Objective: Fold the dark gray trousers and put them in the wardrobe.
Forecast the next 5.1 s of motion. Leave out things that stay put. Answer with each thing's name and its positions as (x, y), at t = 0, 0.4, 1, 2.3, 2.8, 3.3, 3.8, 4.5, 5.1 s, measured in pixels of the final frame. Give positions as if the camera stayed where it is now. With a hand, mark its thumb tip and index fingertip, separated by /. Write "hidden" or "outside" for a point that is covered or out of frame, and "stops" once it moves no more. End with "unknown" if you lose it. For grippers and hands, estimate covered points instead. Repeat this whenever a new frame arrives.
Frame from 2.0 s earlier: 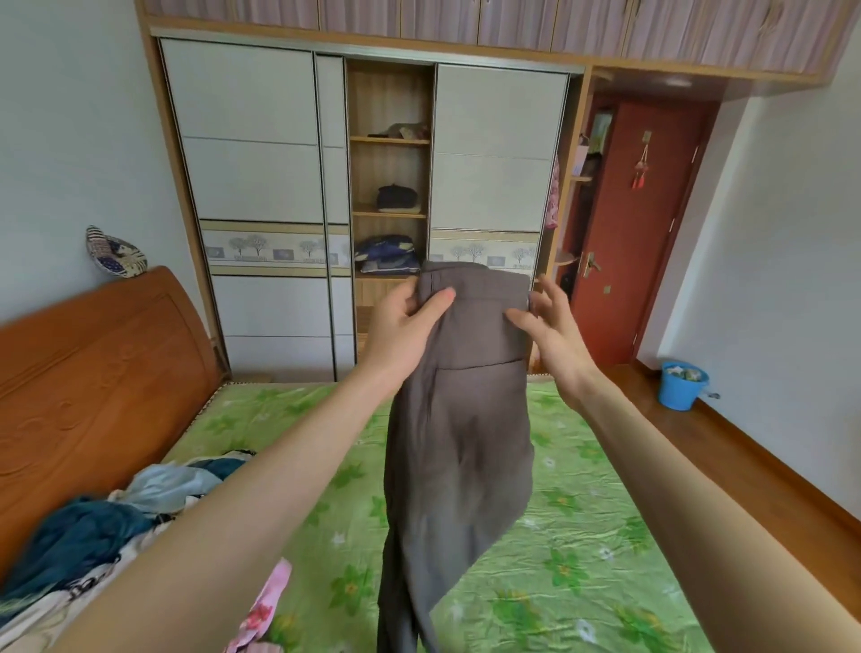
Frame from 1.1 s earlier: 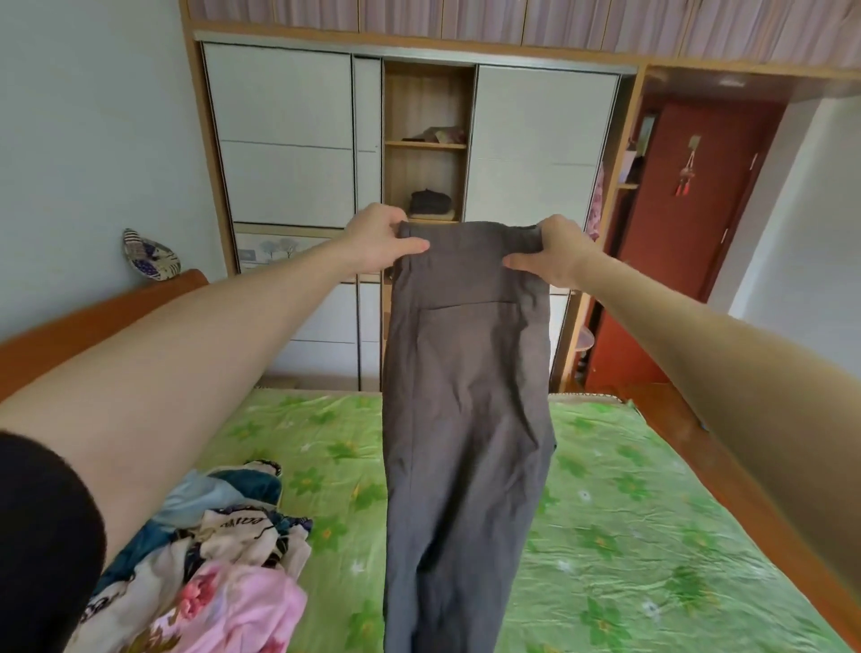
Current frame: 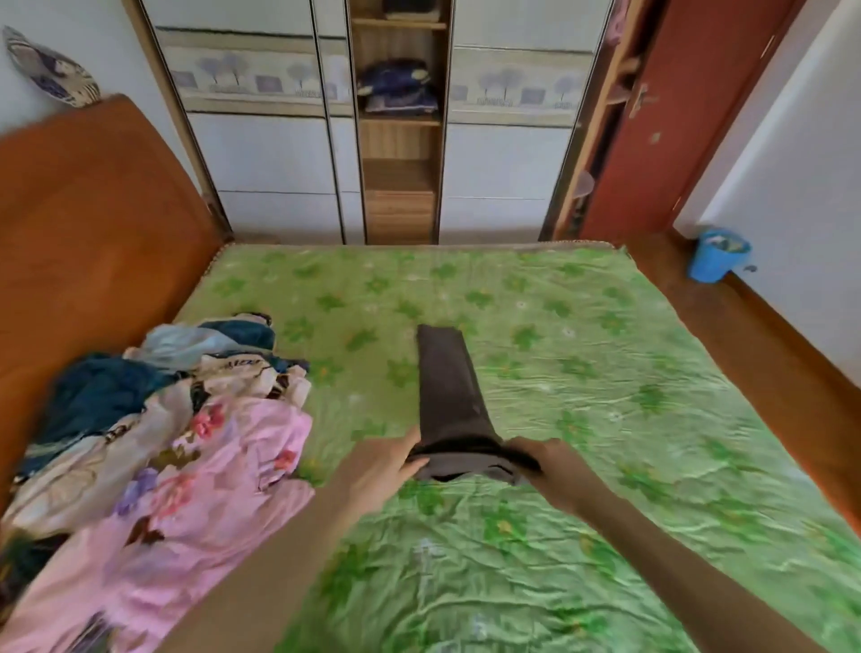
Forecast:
dark gray trousers: (452, 411) (459, 502) (462, 524) (466, 548) (462, 514) (458, 492) (458, 492) (456, 540) (454, 512)
left hand: (423, 467)/(415, 449) (426, 641)/(432, 621) (463, 625)/(458, 584) (439, 625)/(436, 620) (428, 566)/(425, 583) (460, 594)/(458, 563) (445, 611)/(452, 558) outside (421, 553)/(422, 544)
right hand: (514, 467)/(497, 454) outside (488, 627)/(480, 607) outside/(502, 627) (513, 584)/(518, 599) (479, 583)/(482, 551) (491, 631)/(490, 565) outside/(506, 641) (504, 549)/(509, 561)

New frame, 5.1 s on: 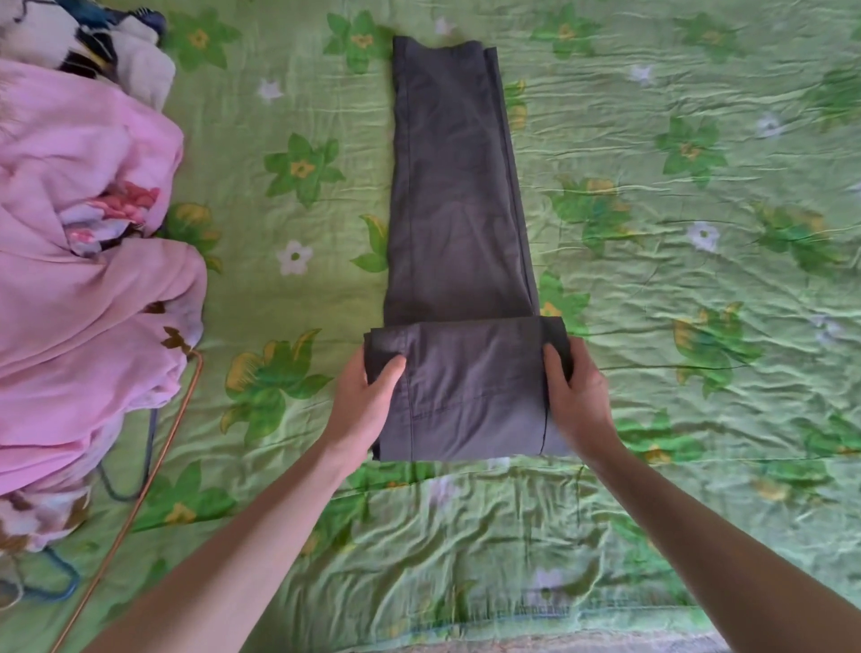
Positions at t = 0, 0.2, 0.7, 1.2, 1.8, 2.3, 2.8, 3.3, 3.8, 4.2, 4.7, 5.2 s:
dark gray trousers: (464, 289) (465, 290) (461, 287) (461, 287) (461, 324) (465, 299) (464, 288) (459, 299) (459, 299) (448, 387) (450, 353) (453, 346)
left hand: (401, 357)/(403, 344) (407, 352)/(389, 338) (454, 444)/(444, 374) (441, 432)/(447, 365) (412, 450)/(420, 442) (386, 325)/(390, 310) (406, 312)/(391, 282) (449, 406)/(445, 317) (428, 395)/(440, 332) (414, 470)/(421, 456) (386, 315)/(371, 309) (381, 340)/(360, 296)
right hand: (550, 349)/(557, 367) (554, 349)/(565, 334) (494, 394)/(497, 347) (525, 456)/(518, 376) (572, 486)/(546, 446) (561, 304)/(561, 310) (550, 291)/(567, 266) (499, 348)/(507, 307) (486, 429)/(494, 344) (535, 517)/(504, 450) (531, 363)/(526, 368) (530, 348)/(555, 310)

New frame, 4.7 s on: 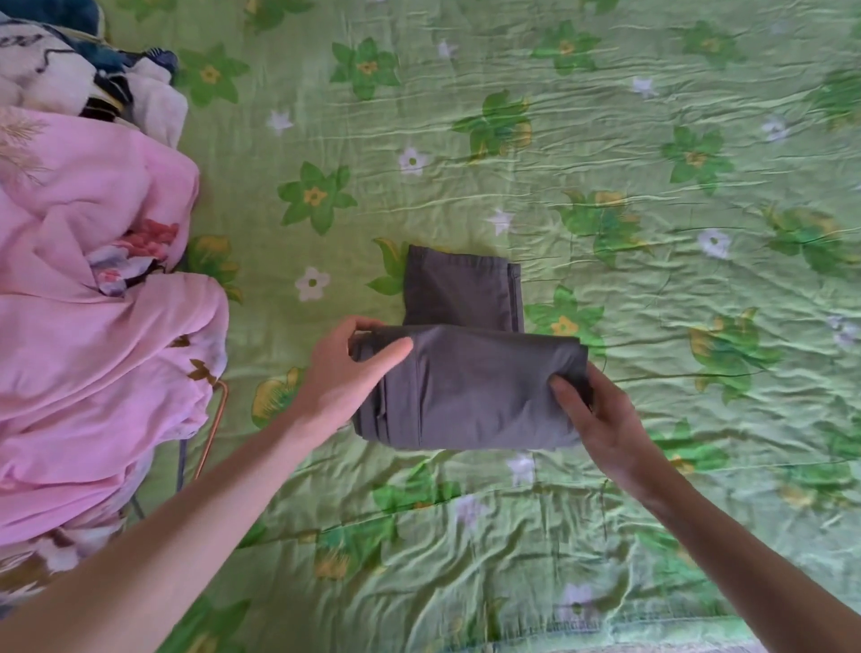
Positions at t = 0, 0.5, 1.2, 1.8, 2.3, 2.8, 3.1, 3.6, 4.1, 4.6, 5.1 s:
dark gray trousers: (468, 370) (470, 363) (468, 360) (485, 330) (487, 292) (479, 288) (483, 289) (477, 288) (550, 230) hidden hidden
left hand: (407, 341)/(393, 336) (402, 364)/(379, 322) (417, 437)/(441, 375) (411, 311)/(403, 269) (440, 260)/(397, 239) (454, 283)/(407, 265) (453, 284)/(420, 263) (448, 300)/(418, 266) (525, 221)/(464, 153) unknown
right hand: (552, 382)/(547, 386) (548, 364)/(571, 326) (508, 447)/(506, 377) (546, 348)/(577, 298) (541, 271)/(587, 262) (521, 295)/(551, 273) (523, 286)/(577, 275) (536, 265)/(529, 266) (692, 200)/(661, 176) unknown

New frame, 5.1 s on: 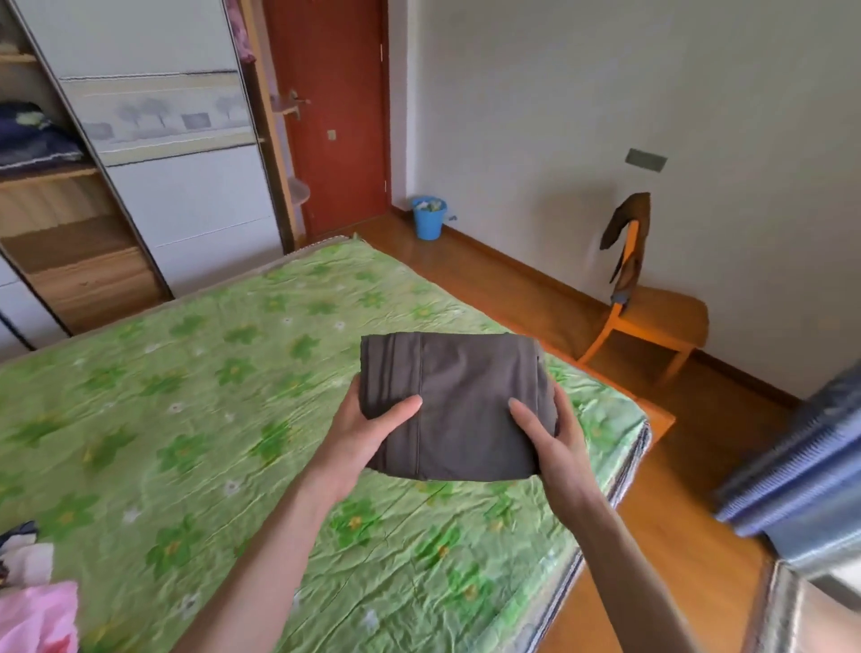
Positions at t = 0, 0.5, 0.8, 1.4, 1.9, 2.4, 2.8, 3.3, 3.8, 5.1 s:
dark gray trousers: (457, 407) (675, 364) (759, 332) (761, 248) (740, 199) (732, 177) (709, 164) (617, 147) (539, 126) (390, 99)
left hand: (421, 400)/(401, 372) (651, 349)/(623, 331) (727, 297)/(709, 293) (739, 217)/(721, 216) (723, 173)/(705, 171) (723, 153)/(693, 157) (705, 146)/(687, 148) (621, 130)/(604, 136) (542, 107)/(529, 111) (387, 85)/(377, 89)
right hand: (507, 402)/(529, 367) (750, 357)/(766, 332) (852, 320)/(855, 306) (826, 231)/(829, 225) (792, 181)/(796, 179) (779, 155)/(777, 153) (747, 142)/(748, 134) (648, 124)/(644, 117) (564, 105)/(559, 101) (405, 80)/(403, 76)

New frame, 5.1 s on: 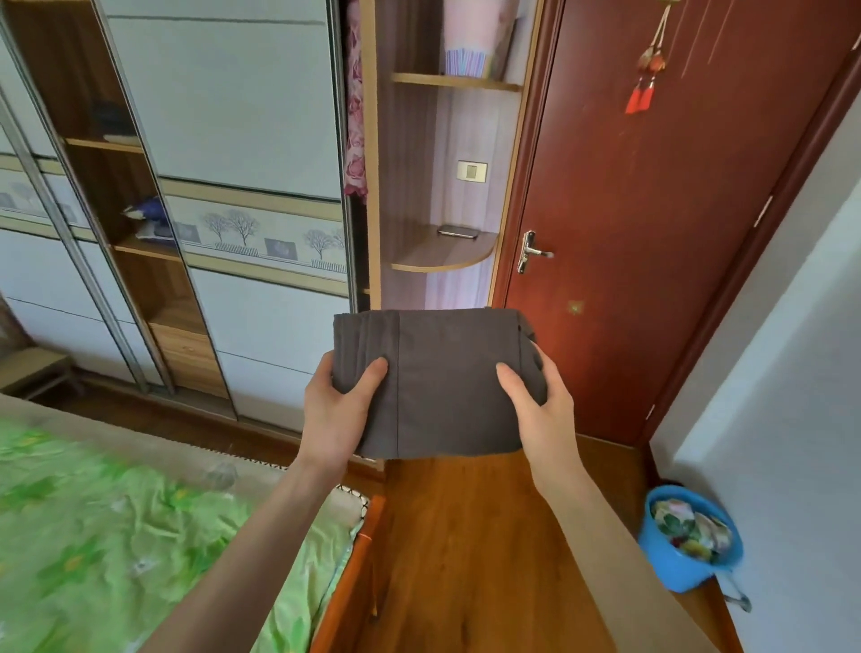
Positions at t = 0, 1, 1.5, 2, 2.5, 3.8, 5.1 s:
dark gray trousers: (435, 384) (321, 259) (283, 250) (213, 234) (140, 215) (60, 170) (39, 122)
left hand: (381, 359)/(361, 351) (289, 251)/(275, 253) (258, 240)/(246, 242) (184, 222)/(173, 224) (101, 200)/(86, 204) (24, 159)/(14, 162) (27, 116)/(33, 120)
right hand: (505, 360)/(527, 339) (349, 242)/(351, 237) (304, 224)/(300, 222) (234, 207)/(229, 201) (163, 193)/(165, 190) (83, 157)/(90, 152) (62, 117)/(92, 115)

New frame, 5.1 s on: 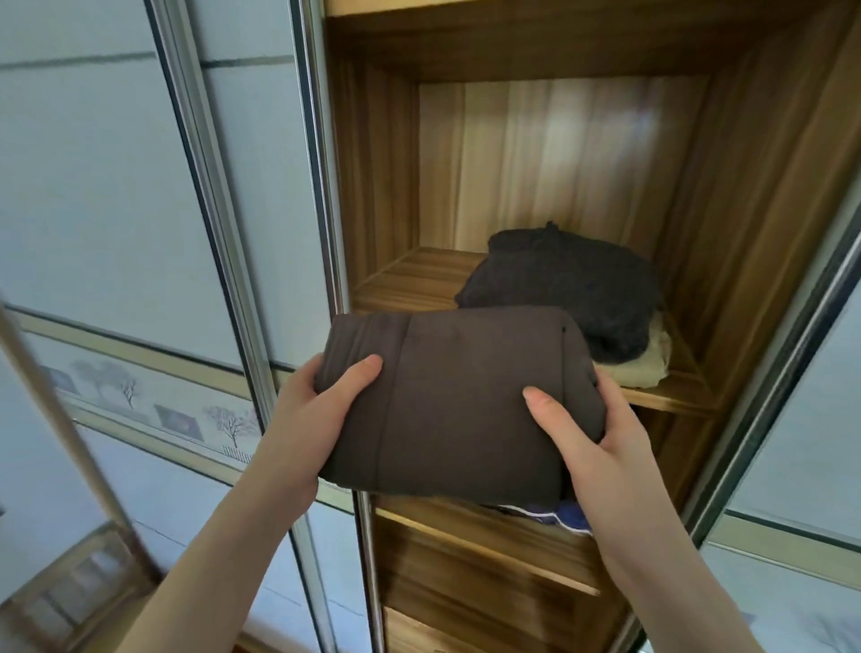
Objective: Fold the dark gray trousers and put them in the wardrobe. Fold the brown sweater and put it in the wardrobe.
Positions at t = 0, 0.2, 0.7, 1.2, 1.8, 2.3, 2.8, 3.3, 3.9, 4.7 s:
dark gray trousers: (457, 401) (469, 324) (550, 230) (559, 212) (548, 249) (536, 259) (536, 259) (536, 259) hidden hidden
left hand: (376, 354)/(364, 347) (382, 285)/(377, 283) (499, 213)/(482, 214) (515, 201)/(487, 191) (508, 232)/(502, 195) (532, 246)/(531, 226) (529, 269)/(530, 247) (615, 410)/(642, 368) outside unknown
right hand: (535, 381)/(573, 341) (551, 302)/(592, 261) (619, 208)/(636, 203) (624, 202)/(662, 191) (607, 237)/(644, 183) (582, 244)/(604, 230) (589, 288)/(633, 252) (723, 539)/(857, 522) unknown

